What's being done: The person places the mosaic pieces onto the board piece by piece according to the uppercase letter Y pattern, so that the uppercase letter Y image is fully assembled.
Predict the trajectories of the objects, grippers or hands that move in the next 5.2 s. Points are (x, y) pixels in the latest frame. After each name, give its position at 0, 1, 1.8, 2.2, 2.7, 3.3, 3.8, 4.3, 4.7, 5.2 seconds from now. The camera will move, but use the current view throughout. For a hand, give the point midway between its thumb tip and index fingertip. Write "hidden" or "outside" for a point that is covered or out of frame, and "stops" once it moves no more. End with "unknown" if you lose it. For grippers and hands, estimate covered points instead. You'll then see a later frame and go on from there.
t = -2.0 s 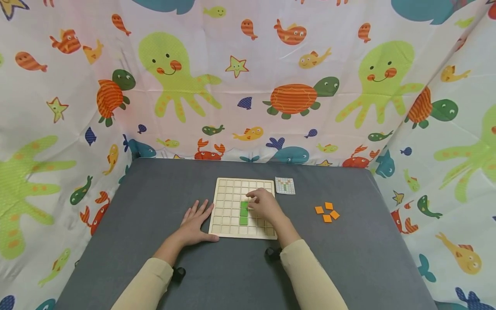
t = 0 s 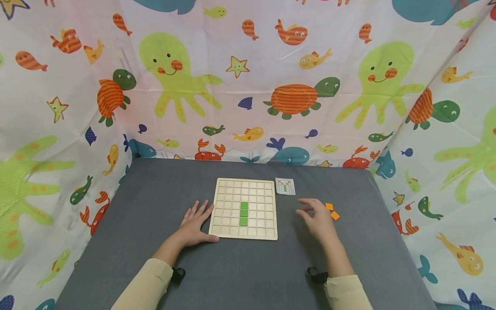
orange square mosaic tile: (336, 215) (336, 215) (336, 215) (335, 216) (334, 215) (336, 211) (325, 207) (310, 200) (300, 198) (291, 196)
right hand: (299, 205) (327, 213) (336, 215) (335, 215) (334, 215) (336, 212) (326, 206) (311, 200) (302, 198) (292, 195)

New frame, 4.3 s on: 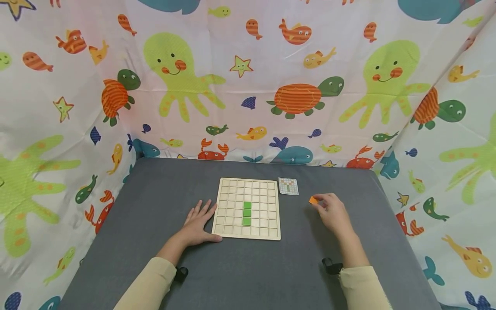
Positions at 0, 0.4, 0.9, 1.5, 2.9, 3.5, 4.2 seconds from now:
orange square mosaic tile: (313, 201) (304, 198) (294, 196) (283, 193) (260, 189) (248, 191) (238, 188)
right hand: (314, 200) (305, 198) (295, 195) (283, 193) (261, 188) (249, 190) (239, 188)

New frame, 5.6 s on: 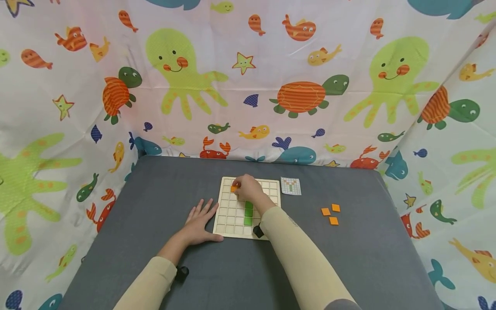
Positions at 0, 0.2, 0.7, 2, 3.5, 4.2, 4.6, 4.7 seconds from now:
right hand: (236, 189) (235, 189) (236, 185) (260, 187) (297, 198) (315, 202) (327, 207) (329, 209)

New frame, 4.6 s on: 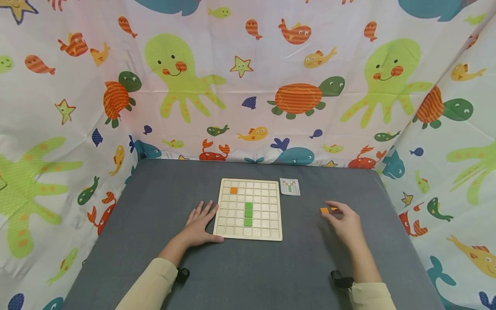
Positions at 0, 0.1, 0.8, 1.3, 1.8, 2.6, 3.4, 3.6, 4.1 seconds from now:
orange square mosaic tile: (333, 220) (333, 220) (333, 220) (332, 221) (331, 221) (321, 210) (303, 203) (299, 202) (289, 199)
right hand: (325, 208) (328, 209) (333, 218) (332, 221) (331, 222) (322, 210) (305, 204) (300, 203) (289, 200)

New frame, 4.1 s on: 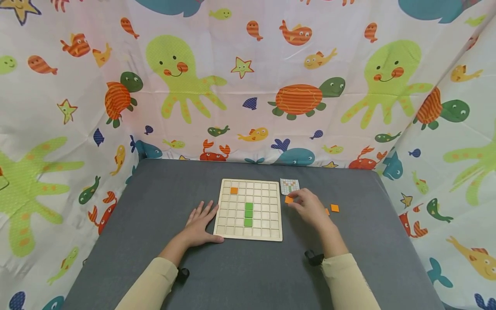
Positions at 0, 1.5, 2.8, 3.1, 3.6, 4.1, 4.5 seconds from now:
orange square mosaic tile: (289, 200) (268, 196) (249, 191) (245, 190) (241, 194) stops
right hand: (290, 200) (269, 196) (249, 191) (246, 190) (242, 194) (242, 197) (242, 198)

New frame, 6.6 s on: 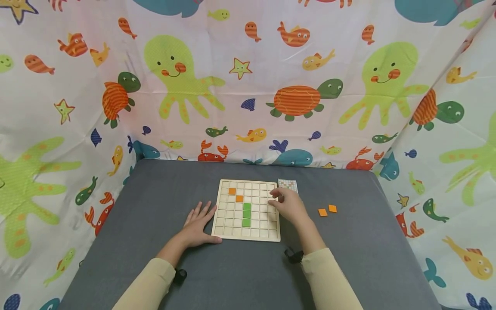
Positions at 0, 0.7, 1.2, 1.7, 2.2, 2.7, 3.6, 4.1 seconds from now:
right hand: (271, 197) (284, 199) (299, 201) (313, 201) (324, 203) (333, 203) (333, 207) (332, 209)

